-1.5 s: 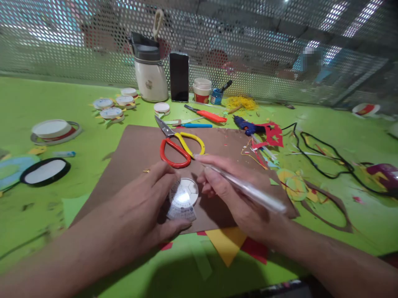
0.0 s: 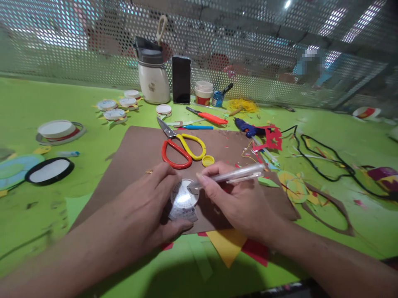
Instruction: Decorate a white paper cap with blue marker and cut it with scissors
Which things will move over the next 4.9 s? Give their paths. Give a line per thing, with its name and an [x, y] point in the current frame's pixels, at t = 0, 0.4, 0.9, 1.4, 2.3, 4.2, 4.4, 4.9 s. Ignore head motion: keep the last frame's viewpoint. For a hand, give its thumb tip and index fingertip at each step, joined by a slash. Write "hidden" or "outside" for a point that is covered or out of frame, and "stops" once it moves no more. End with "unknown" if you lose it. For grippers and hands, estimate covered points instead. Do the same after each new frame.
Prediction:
clear barrel pen: [228, 176] [227, 177] [226, 178] [227, 179] [227, 180] [229, 185] stops
right hand: [199, 179]/[200, 187] [199, 179]/[199, 187] [199, 180]/[198, 186] [197, 182]/[196, 188] [197, 182]/[196, 188] [198, 188]/[198, 198] [199, 189]/[199, 200] [201, 190]/[202, 202]

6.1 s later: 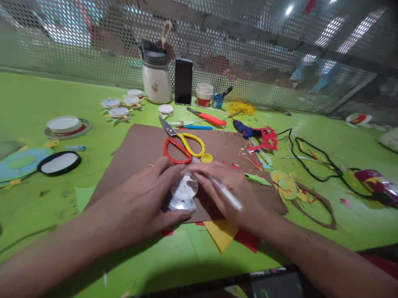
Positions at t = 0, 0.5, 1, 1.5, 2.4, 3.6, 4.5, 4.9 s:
clear barrel pen: [221, 188] [205, 186] [205, 189] [205, 190] [206, 190] [218, 182] [237, 167] [223, 173]
clear plastic ruler: [182, 199] [169, 198] [173, 200] [176, 199] stops
left hand: [188, 208]/[190, 173] [180, 212]/[183, 169] [182, 210]/[183, 179] [180, 210]/[187, 180] [180, 211]/[184, 185] [178, 207]/[182, 185] [179, 211]/[176, 191] [179, 212]/[176, 191]
right hand: [198, 178]/[186, 174] [185, 205]/[182, 173] [188, 201]/[181, 176] [188, 200]/[181, 178] [188, 201]/[180, 177] [198, 178]/[185, 170] [212, 163]/[204, 171] [201, 173]/[201, 181]

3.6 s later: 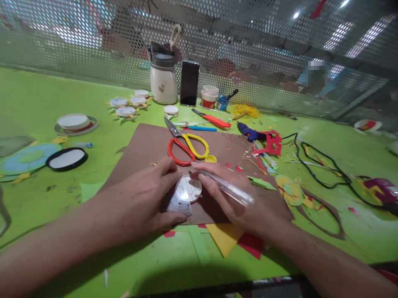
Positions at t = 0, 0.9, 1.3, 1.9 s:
clear barrel pen: [223, 184] [244, 169] [229, 175] [225, 176]
left hand: [181, 208]/[186, 186] [181, 212]/[179, 192] [182, 212]/[179, 191] unknown
right hand: [203, 179]/[190, 170] [217, 164]/[209, 172] [206, 174]/[206, 182] [205, 175]/[203, 182]

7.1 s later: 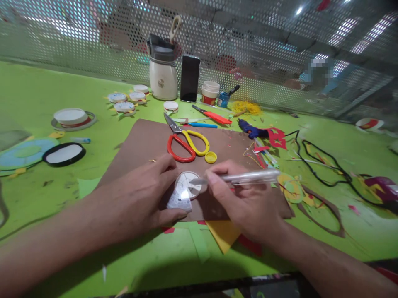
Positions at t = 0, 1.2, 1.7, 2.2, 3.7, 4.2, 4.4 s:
clear barrel pen: [234, 179] [216, 184] [209, 186] [209, 186] [210, 179] stops
clear plastic ruler: [180, 197] [165, 186] [169, 190] stops
left hand: [184, 206]/[185, 188] [173, 198]/[181, 165] [178, 201]/[187, 165] [176, 199]/[188, 165] [177, 197]/[184, 168] [175, 199]/[185, 167] [174, 199]/[186, 165]
right hand: [209, 177]/[206, 185] [194, 194]/[191, 169] [189, 198]/[186, 172] [190, 197]/[187, 171] [179, 205]/[190, 170] [195, 203]/[190, 172] [193, 201]/[189, 174]

